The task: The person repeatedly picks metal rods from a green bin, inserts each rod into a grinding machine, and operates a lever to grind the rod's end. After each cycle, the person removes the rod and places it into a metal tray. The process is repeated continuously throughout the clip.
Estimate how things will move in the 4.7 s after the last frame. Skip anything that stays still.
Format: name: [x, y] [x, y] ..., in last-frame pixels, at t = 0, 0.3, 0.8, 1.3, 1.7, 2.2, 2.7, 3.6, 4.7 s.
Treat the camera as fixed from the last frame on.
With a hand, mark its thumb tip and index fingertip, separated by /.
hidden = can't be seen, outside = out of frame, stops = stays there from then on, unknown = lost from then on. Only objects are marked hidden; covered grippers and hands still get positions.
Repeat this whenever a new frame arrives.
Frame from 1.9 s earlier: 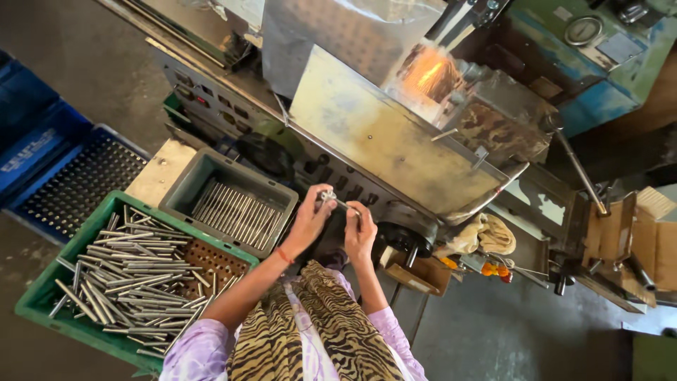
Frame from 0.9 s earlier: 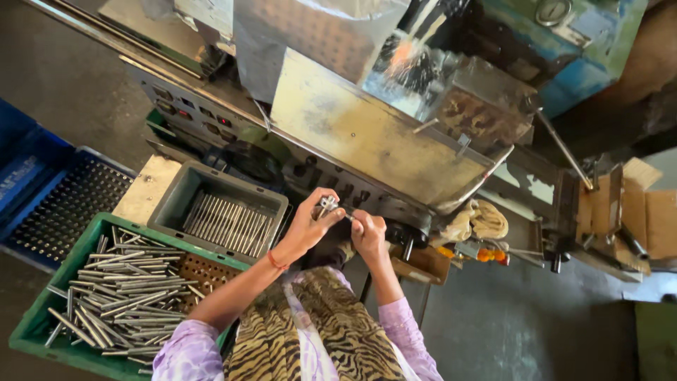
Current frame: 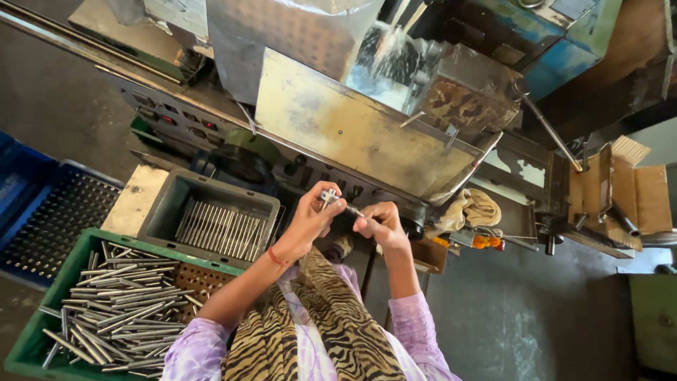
long steel lever: [552, 133] [552, 133] [552, 133] [549, 125] [541, 128] [544, 125] [543, 123] [543, 128] [553, 132]
ring-shaped steel drive clamp: [329, 196] [336, 181] [404, 80] [401, 54] [399, 36] [397, 16] [386, 21] [377, 18] hidden
ring-shaped steel drive clamp: hidden hidden hidden hidden [375, 17] [395, 13] [383, 21] [368, 27] outside
steel rod: [322, 204] [328, 192] [377, 121] [394, 66] [390, 60] [404, 44] [402, 40] [390, 33] [392, 32]
steel rod: hidden hidden hidden hidden [394, 29] [403, 36] [398, 39] [384, 35] [410, 17]
left hand: [342, 202]/[338, 195] [348, 187]/[344, 181] [407, 84]/[409, 82] [403, 20]/[390, 20] [398, 23]/[386, 17] [416, 16]/[404, 8] [409, 26]/[393, 20] [388, 14]/[375, 13] outside
right hand: [361, 219]/[360, 227] [368, 210]/[367, 215] [498, 130]/[497, 126] [572, 134]/[567, 150] [571, 143]/[564, 160] [577, 137]/[570, 155] [577, 136]/[570, 153] [571, 141]/[565, 154] [477, 230]/[471, 231]

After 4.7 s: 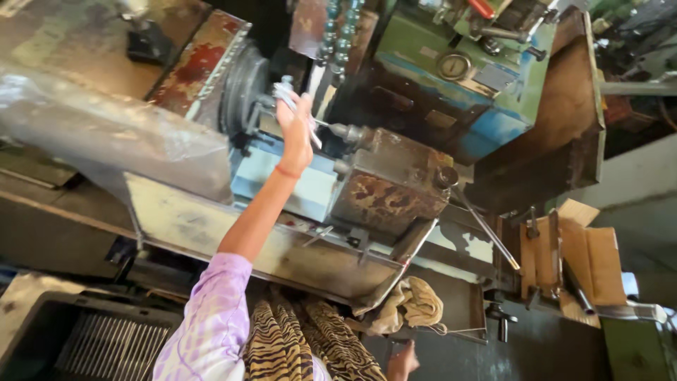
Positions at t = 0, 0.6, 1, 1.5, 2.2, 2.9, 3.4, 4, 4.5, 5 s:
ring-shaped steel drive clamp: [284, 92] [162, 278] [97, 349] outside [92, 363] outside outside outside outside outside
steel rod: [306, 123] [159, 283] [97, 355] outside outside hidden hidden hidden hidden hidden
small metal tightening key: hidden hidden [123, 350] hidden hidden hidden hidden hidden hidden outside
left hand: [305, 99]/[297, 103] [179, 278]/[161, 282] [115, 329]/[114, 353] outside outside/[94, 373] outside outside outside/[130, 375] outside outside
right hand: [421, 331]/[415, 331] [333, 322]/[331, 314] [135, 340]/[132, 353] [104, 372]/[99, 376] [130, 369]/[132, 361] outside/[219, 380] outside outside/[171, 380] [211, 379]/outside outside

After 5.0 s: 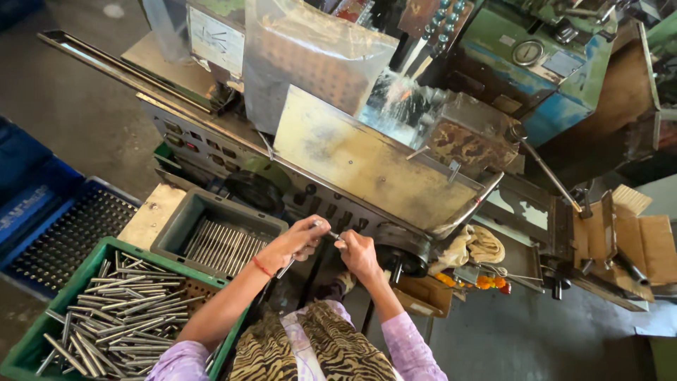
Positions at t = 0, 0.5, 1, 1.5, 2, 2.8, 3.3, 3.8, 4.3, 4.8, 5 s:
ring-shaped steel drive clamp: [316, 225] [327, 228] [332, 228] [329, 228] [299, 229] [406, 103] hidden hidden hidden hidden hidden
steel rod: [290, 262] [319, 235] [326, 237] [323, 236] [285, 270] [388, 138] [409, 106] [405, 109] [403, 110] stops
small metal tightening key: [336, 237] [350, 243] [356, 249] [353, 241] [357, 249] hidden hidden hidden hidden hidden hidden
left hand: [325, 227]/[324, 230] [342, 238]/[336, 227] [343, 237]/[341, 226] [345, 233]/[339, 229] [306, 230]/[305, 229] [411, 108]/[411, 105] [415, 70]/[403, 69] [408, 72]/[403, 76] [406, 76]/[402, 76] [406, 75]/[396, 76] [400, 77]/[393, 78]
right hand: [336, 239]/[344, 236] [351, 245]/[353, 240] [356, 263]/[367, 264] [361, 247]/[366, 259] [349, 249]/[363, 259] [548, 157]/[548, 170] [574, 179]/[571, 194] [574, 183]/[570, 198] stops

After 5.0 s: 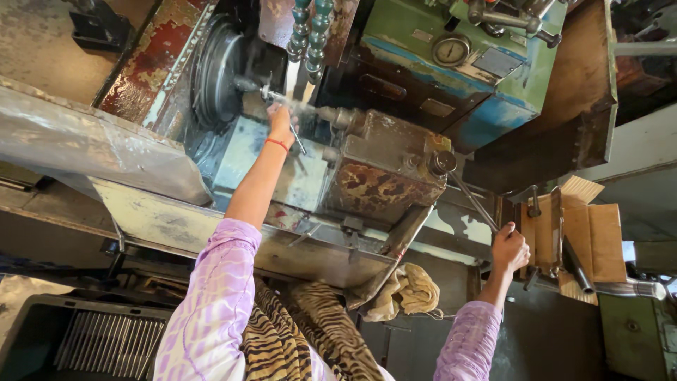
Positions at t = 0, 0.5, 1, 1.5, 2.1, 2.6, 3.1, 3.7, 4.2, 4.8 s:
ring-shaped steel drive clamp: hidden [271, 93] [277, 90] [267, 98] [253, 97] [260, 91] [157, 269] [54, 369] outside [52, 343]
ring-shaped steel drive clamp: hidden hidden [288, 92] [276, 94] [261, 91] hidden hidden hidden hidden hidden
steel rod: [290, 102] [291, 112] [300, 108] [290, 112] [279, 106] [279, 135] [144, 283] outside outside outside
steel rod: [297, 140] [299, 136] [312, 110] [300, 112] [291, 102] [297, 101] [297, 101] hidden hidden hidden
left hand: [287, 96]/[279, 96] [294, 94]/[287, 95] [308, 94]/[291, 85] [295, 96]/[278, 89] [282, 90]/[263, 85] [280, 104]/[275, 104] [178, 263]/[161, 268] [67, 346]/[77, 369] outside [80, 346]/[82, 359]
right hand: [512, 219]/[507, 232] [509, 222]/[504, 235] [512, 222]/[506, 235] [513, 221]/[506, 236] [503, 225]/[503, 237] [410, 317]/[407, 323] [366, 314]/[357, 301] [100, 338]/[105, 350] [85, 358]/[89, 366] [85, 342]/[88, 335]

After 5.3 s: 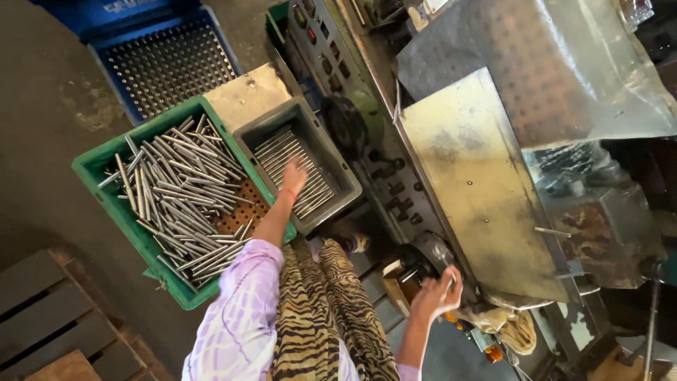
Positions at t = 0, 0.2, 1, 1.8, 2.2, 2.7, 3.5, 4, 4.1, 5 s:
ring-shaped steel drive clamp: [440, 255] [437, 263] [415, 250] [414, 246] [400, 235] [383, 233] [375, 231] [390, 226] [395, 233] [439, 275]
steel rod: hidden hidden hidden hidden hidden [272, 195] [367, 240] [345, 254] [351, 261] [401, 306]
small metal tightening key: hidden hidden hidden hidden hidden hidden hidden [403, 248] [409, 254] [448, 304]
left hand: [301, 175]/[302, 172] [318, 194]/[314, 192] [311, 208]/[312, 212] [277, 160]/[272, 161] [257, 232]/[254, 229] [265, 205]/[262, 200] [382, 248]/[384, 233] [402, 240]/[397, 236] [409, 245]/[403, 241] [454, 289]/[448, 281]
right hand: [450, 268]/[451, 266] [449, 280]/[449, 278] [426, 269]/[426, 264] [425, 263]/[424, 259] [411, 252]/[412, 247] [395, 251]/[396, 245] [400, 240]/[389, 237] [404, 251]/[407, 249] [407, 255]/[413, 252] [443, 323]/[454, 331]

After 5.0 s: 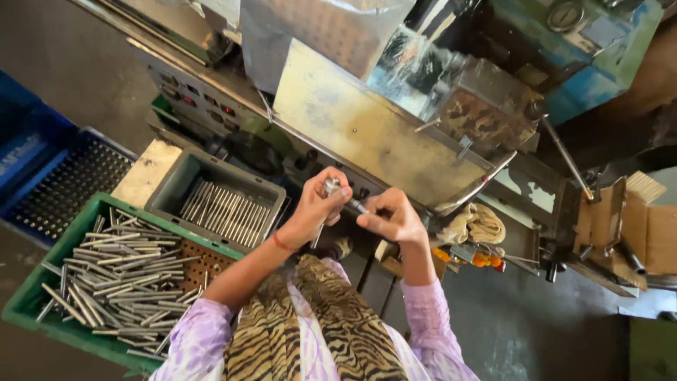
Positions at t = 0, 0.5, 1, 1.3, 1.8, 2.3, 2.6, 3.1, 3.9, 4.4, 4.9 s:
long steel lever: [567, 158] [567, 158] [567, 158] [565, 149] [555, 165] [553, 162] [548, 168] [551, 163] [553, 163] stops
ring-shaped steel drive clamp: [332, 186] [342, 190] [380, 135] [424, 69] hidden hidden hidden [426, 26] [403, 25] stops
ring-shaped steel drive clamp: hidden hidden hidden hidden hidden hidden [400, 28] [414, 26] [397, 29] [389, 35] [389, 34]
steel rod: [319, 229] [338, 197] [353, 165] [409, 103] [415, 75] [411, 74] [414, 66] [434, 52] [420, 39] stops
left hand: [348, 190]/[343, 188] [364, 192]/[356, 192] [394, 141]/[390, 140] [434, 69]/[425, 73] [424, 38]/[409, 35] [418, 39]/[411, 35] [418, 34]/[413, 29] [435, 32]/[427, 28] [422, 28]/[406, 22] [419, 25]/[401, 25] [420, 20]/[400, 23]
right hand: [362, 223]/[378, 225] [374, 218]/[383, 228] [462, 161]/[468, 168] [596, 148]/[593, 161] [591, 169]/[582, 183] [594, 170]/[582, 188] [585, 177]/[577, 194] [596, 171]/[586, 187] [587, 173]/[580, 188] [586, 179]/[580, 188] [574, 186]/[581, 196]

